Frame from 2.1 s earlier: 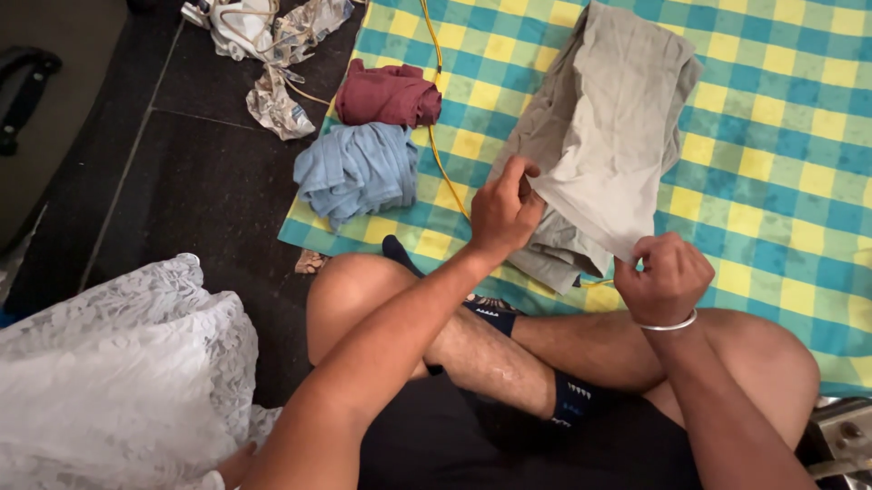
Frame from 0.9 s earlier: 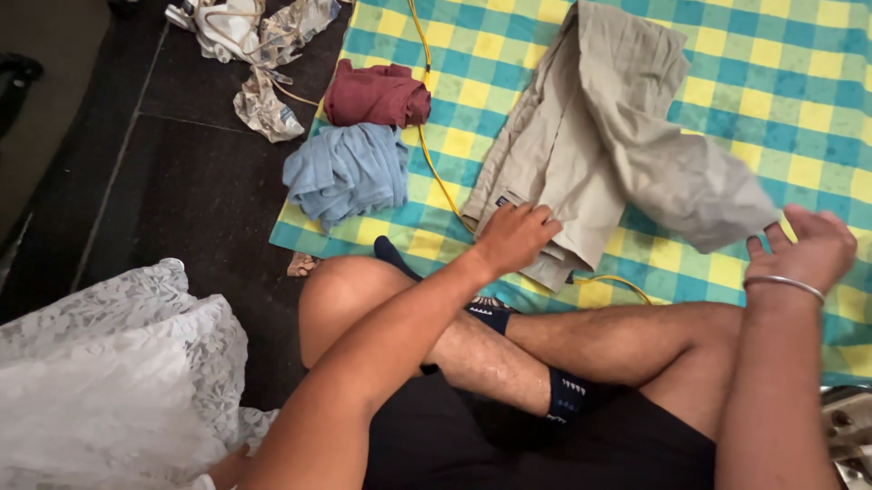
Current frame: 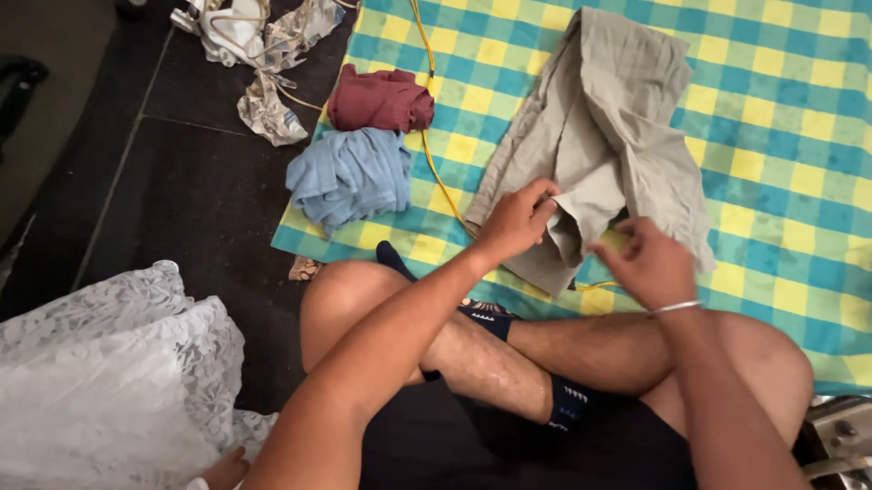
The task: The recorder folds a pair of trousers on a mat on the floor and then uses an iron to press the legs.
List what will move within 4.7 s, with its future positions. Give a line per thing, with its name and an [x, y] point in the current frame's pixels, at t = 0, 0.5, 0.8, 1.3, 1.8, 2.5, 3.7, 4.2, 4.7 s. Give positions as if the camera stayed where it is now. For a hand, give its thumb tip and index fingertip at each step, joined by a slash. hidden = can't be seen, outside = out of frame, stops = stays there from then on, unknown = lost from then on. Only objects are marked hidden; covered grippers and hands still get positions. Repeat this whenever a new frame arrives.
khaki trousers: [599, 143] [592, 144] [591, 144] [586, 144] [583, 143] [609, 139] [600, 138] [600, 145] [534, 171]
left hand: [556, 202]/[556, 195] [534, 207]/[539, 193] [542, 207]/[549, 190] [530, 206]/[539, 201] [556, 230]/[572, 207] [518, 239]/[485, 204] [376, 119]/[368, 115] [266, 50]/[276, 48] [267, 134]/[260, 127]
right hand: [594, 245]/[623, 230] [625, 226]/[636, 216] [654, 228]/[647, 210] [613, 234]/[608, 228] [559, 256]/[596, 203] [777, 216]/[771, 204] outside unknown

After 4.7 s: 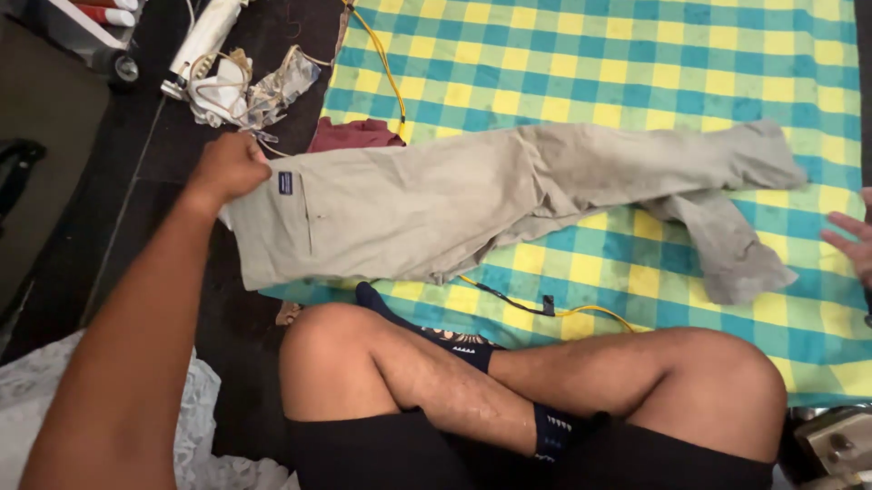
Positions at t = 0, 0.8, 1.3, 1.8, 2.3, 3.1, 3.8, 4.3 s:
khaki trousers: [518, 188] [522, 183] [514, 201] [500, 199] [521, 209] [519, 240] [545, 254] [534, 255]
left hand: [267, 175]/[261, 169] [274, 197]/[275, 196] [201, 154]/[203, 161] [225, 124]/[211, 116] [403, 395]/[433, 381] [364, 289]/[365, 266] [384, 306]/[371, 288] [322, 276]/[327, 269]
right hand: [838, 225]/[834, 211] [793, 205]/[817, 199] unknown

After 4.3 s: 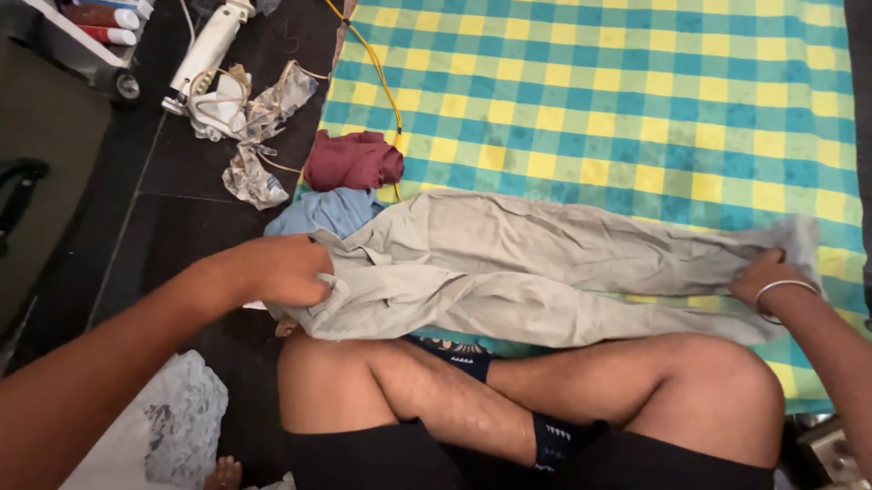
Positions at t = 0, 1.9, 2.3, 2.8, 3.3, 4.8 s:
khaki trousers: [531, 269] [619, 67] [542, 104] [531, 123] [544, 127] [580, 183]
left hand: [319, 294]/[324, 286] [741, 10]/outside [582, 241]/[556, 187] [533, 217]/[544, 214] [523, 213]/[519, 208] [577, 441]/[610, 423]
right hand: [734, 279]/[771, 260] [688, 303]/[682, 292] [531, 335]/[539, 329] [556, 280]/[541, 289] [599, 298]/[619, 312] [676, 345]/[648, 348]

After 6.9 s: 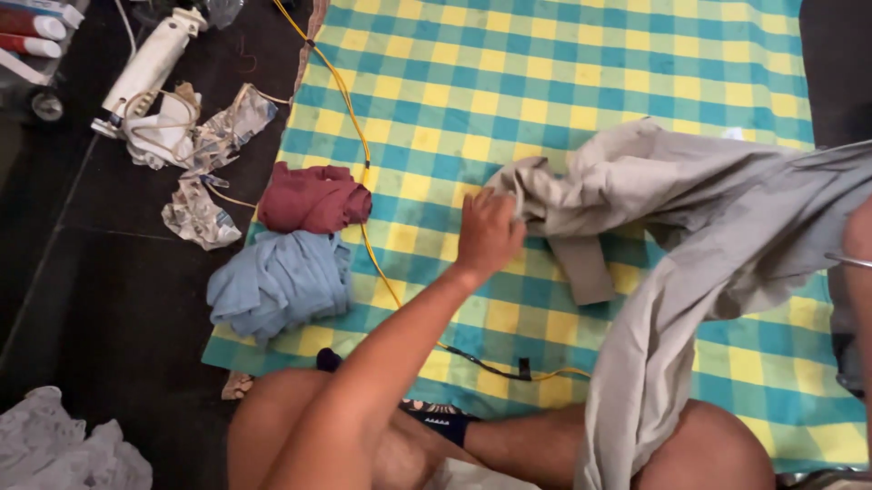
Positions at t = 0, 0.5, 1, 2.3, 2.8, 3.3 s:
khaki trousers: [695, 225] [683, 211] [579, 260] [581, 264] [586, 141] [606, 114]
left hand: [515, 215]/[509, 195] [427, 92]/[417, 81] [464, 296]/[481, 264] outside [422, 233]/[426, 232] [475, 187]/[480, 200]

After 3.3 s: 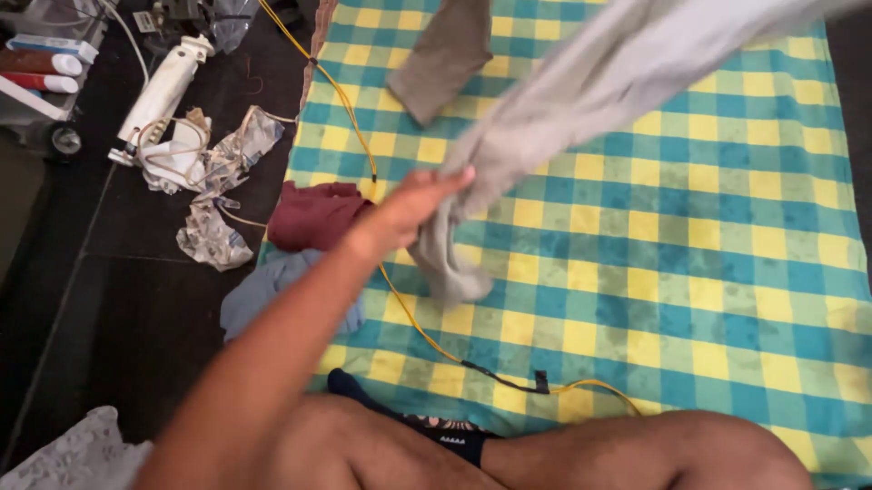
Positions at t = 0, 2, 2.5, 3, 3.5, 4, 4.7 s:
khaki trousers: [599, 88] [672, 182] [655, 186] [717, 187] [700, 186] [661, 193] [669, 176]
left hand: [468, 174]/[475, 186] [474, 262]/[448, 245] [411, 292]/[420, 277] [482, 342]/[518, 289] [493, 309]/[545, 246] [394, 241]/[423, 209] [437, 252]/[403, 243]

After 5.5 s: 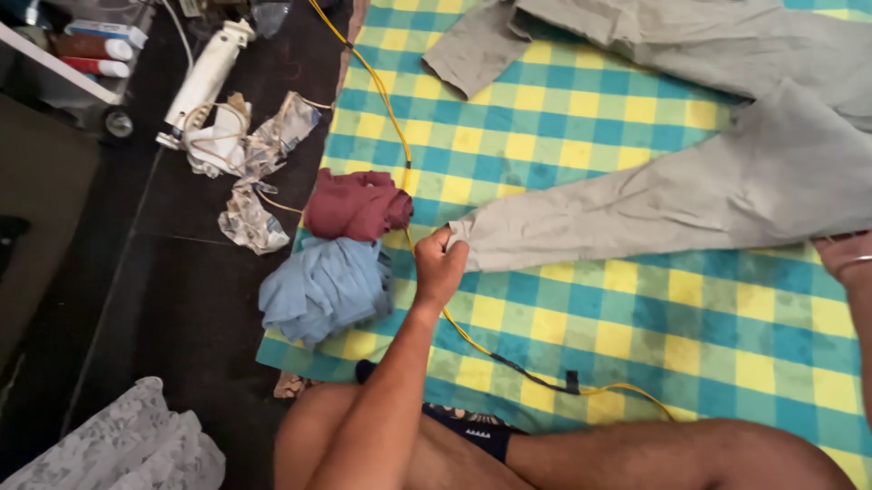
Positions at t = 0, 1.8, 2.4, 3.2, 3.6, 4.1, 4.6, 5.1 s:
khaki trousers: [708, 184] [706, 201] [692, 221] [660, 232] [656, 223] [666, 221] stops
yellow cable with black tape: [447, 316] [447, 316] [424, 325] [382, 273] stops
left hand: [461, 240]/[463, 242] [453, 272]/[440, 261] [447, 236]/[446, 222] [445, 225]/[449, 215] [445, 243]/[431, 221] [434, 234]/[395, 200] [498, 277]/[471, 217] [517, 270]/[518, 233]
right hand: [871, 189]/[844, 181] [770, 223]/[809, 202] [475, 345]/[467, 321] [575, 240]/[566, 223] [674, 211]/[691, 179] [696, 188]/[724, 155] [622, 238]/[631, 190] [566, 257]/[545, 230]

